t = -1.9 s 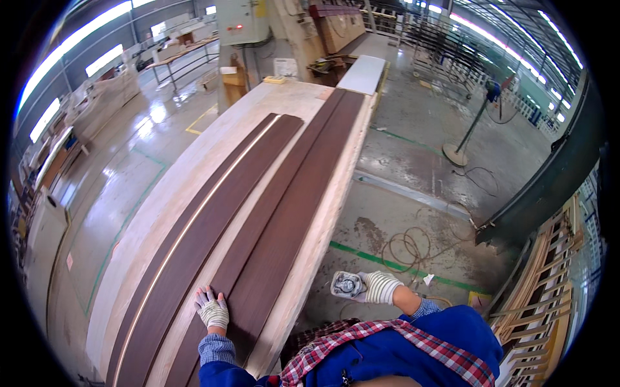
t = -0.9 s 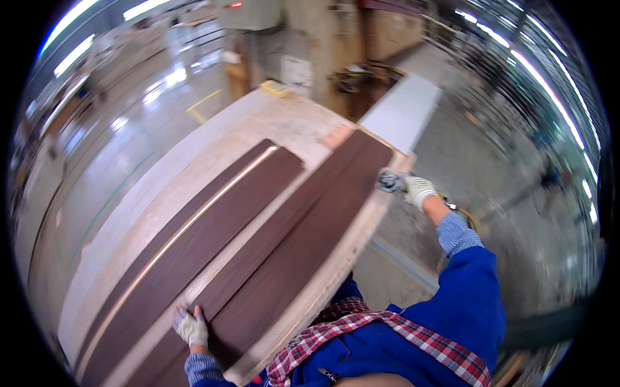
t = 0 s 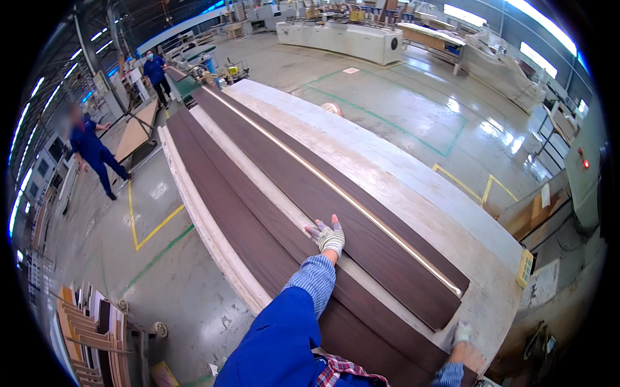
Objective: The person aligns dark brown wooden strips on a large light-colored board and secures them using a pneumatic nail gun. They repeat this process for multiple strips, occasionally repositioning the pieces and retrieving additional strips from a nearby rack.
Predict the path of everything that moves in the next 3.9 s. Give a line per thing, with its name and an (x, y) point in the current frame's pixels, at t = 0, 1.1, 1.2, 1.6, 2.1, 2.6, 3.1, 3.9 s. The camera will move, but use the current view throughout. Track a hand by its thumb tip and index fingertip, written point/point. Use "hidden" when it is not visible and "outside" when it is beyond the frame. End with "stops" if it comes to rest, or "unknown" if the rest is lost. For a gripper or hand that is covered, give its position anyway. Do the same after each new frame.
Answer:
dark brown plank with gold stripe: (329, 198) (329, 212) (330, 215) (334, 210) (362, 201) (382, 194) (374, 173) (387, 165)
left hand: (337, 218)/(315, 221) (325, 238)/(311, 234) (327, 243)/(312, 239) (328, 246)/(317, 241) (366, 240)/(362, 235) (374, 193)/(365, 184) (403, 201)/(384, 171) (418, 201)/(399, 175)
right hand: (461, 324)/(463, 328) (462, 363)/(474, 353) (463, 368)/(474, 360) (453, 381)/(454, 380) (485, 350)/(483, 350) (497, 279)/(496, 284) (502, 259)/(502, 262) (514, 267)/(516, 271)

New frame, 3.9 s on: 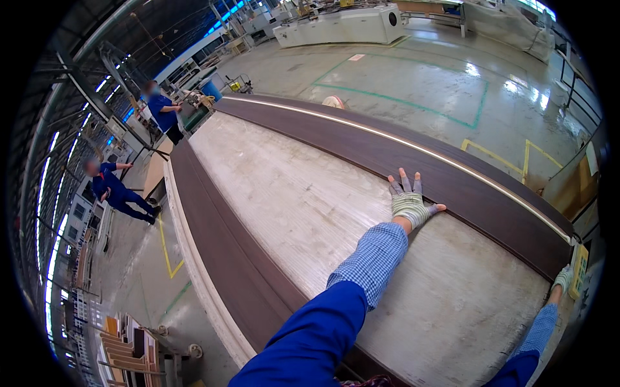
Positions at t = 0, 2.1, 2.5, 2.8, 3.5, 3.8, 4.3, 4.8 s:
dark brown plank with white back: (254, 295) (256, 285) (245, 274) (221, 272) (234, 273) (239, 295) (318, 333) (326, 319)
dark brown plank with gold stripe: (407, 157) (381, 130) stops
left hand: (444, 208)/(415, 175) (284, 309)/(265, 299) (297, 304)/(273, 291) (240, 274)/(255, 273) (218, 273)/(221, 279) (216, 280)/(223, 278) (215, 264)/(228, 264) (222, 250)/(235, 254)
right hand: (567, 264)/(569, 268) (389, 363)/(424, 345) (395, 383)/(438, 365) outside outside outside outside outside/(352, 384)

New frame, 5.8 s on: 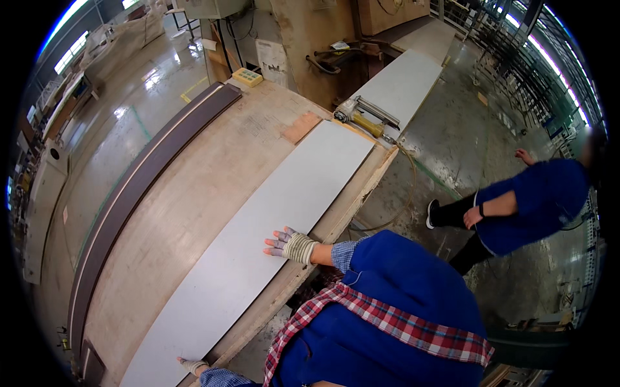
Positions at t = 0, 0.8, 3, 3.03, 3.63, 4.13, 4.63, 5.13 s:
pneumatic nail gun: (367, 117) (367, 117) (183, 380) (179, 383) outside outside hidden hidden
dark brown plank with white back: (223, 276) (267, 244) (179, 338) stops
small notched wooden template: (301, 127) (301, 127) outside outside outside outside stops
left hand: (174, 358)/(182, 354) (234, 235)/(226, 238) outside outside outside outside outside outside
right hand: (280, 254)/(266, 250) (328, 207)/(328, 184) (195, 355)/(200, 348) (187, 358)/(193, 352) outside outside outside outside

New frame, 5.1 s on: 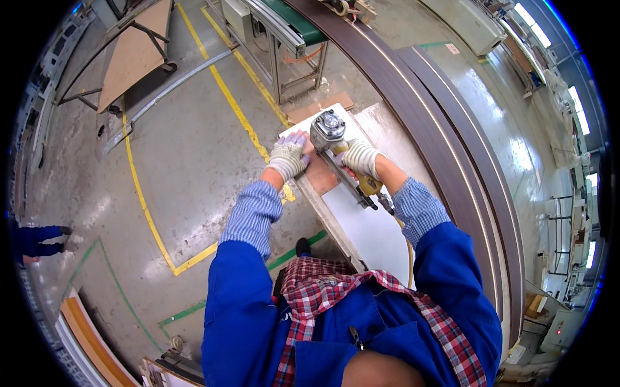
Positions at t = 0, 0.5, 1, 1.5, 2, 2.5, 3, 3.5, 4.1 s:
pneumatic nail gun: (341, 153) (369, 199) (402, 253) (424, 293) (437, 318) (443, 333) (449, 347) (454, 357) (460, 365)
small notched wooden template: (316, 166) (341, 205) (371, 252) (396, 290) (413, 314) (422, 331) (432, 345) (439, 355) (446, 364)
left hand: (306, 157)/(303, 134) (328, 195)/(334, 175) (361, 246)/(364, 226) (386, 288)/(390, 271) (404, 315)/(410, 297) (415, 332)/(421, 317) (424, 347)/(431, 334) (432, 358)/(438, 347) (439, 367)/(446, 358)
right hand: (339, 164)/(342, 168) (368, 209)/(368, 210) (399, 264)/(399, 264) (422, 305)/(420, 302) (433, 328)/(432, 324) (440, 342)/(439, 339) (446, 355)/(446, 352) (451, 365)/(451, 362) (457, 372)/(456, 369)

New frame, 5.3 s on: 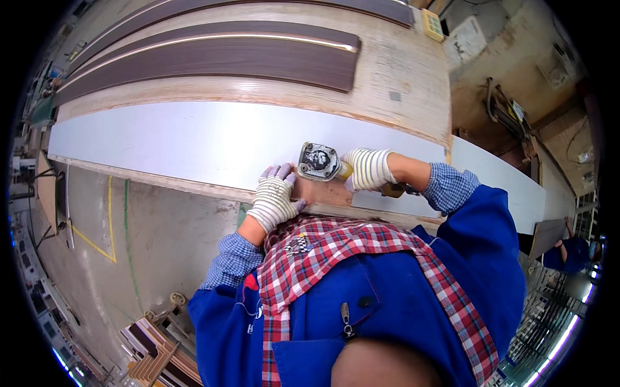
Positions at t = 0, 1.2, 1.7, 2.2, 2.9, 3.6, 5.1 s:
pneumatic nail gun: (331, 166) (460, 192) (467, 185) (422, 98) (433, 122) stops
dark brown plank with white back: (237, 145) (237, 145) (237, 145) (237, 145) (237, 145) (237, 145) (348, 217)
dark brown plank with gold stripe: (203, 53) (203, 53) (203, 53) (203, 53) (215, 52) (214, 39) (294, 57)
small notched wooden template: (320, 191) (448, 200) (452, 195) (434, 161) (331, 131) stops
left hand: (304, 204)/(296, 169) (406, 214)/(408, 195) (411, 210)/(415, 193) (401, 173)/(397, 166) (285, 71)/(286, 88) (321, 71)/(324, 85) (255, 211)/(238, 183)
right hand: (350, 187)/(346, 181) (467, 209)/(465, 205) (476, 204)/(468, 194) (417, 120)/(416, 93) (352, 78)/(361, 86) (390, 68)/(398, 78) (471, 243)/(470, 238)

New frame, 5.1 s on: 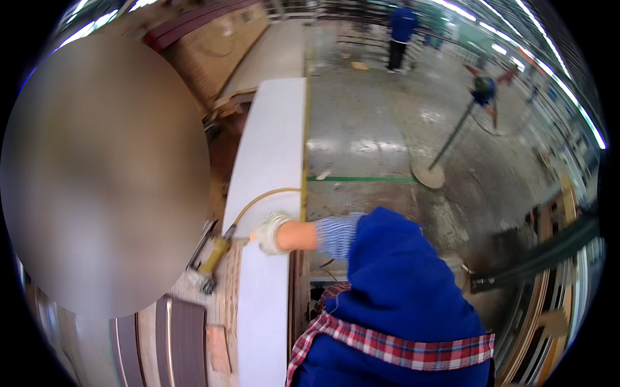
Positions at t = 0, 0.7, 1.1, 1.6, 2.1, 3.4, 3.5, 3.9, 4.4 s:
dark brown plank with white back: (263, 334) (238, 307) (243, 342) (235, 299) (240, 308) (225, 294) (225, 291) (259, 317) (247, 371)
left hand: outside outside outside (235, 339)/(214, 357) (236, 316)/(213, 320) outside outside (230, 378)/outside outside
right hand: (266, 247)/(265, 242) (248, 372)/(231, 354) (253, 376)/(234, 360) (248, 222)/(235, 201) (213, 306)/(220, 289) (205, 346)/(214, 332) (204, 343)/(215, 330) (217, 235)/(223, 231) (274, 178)/(283, 176)

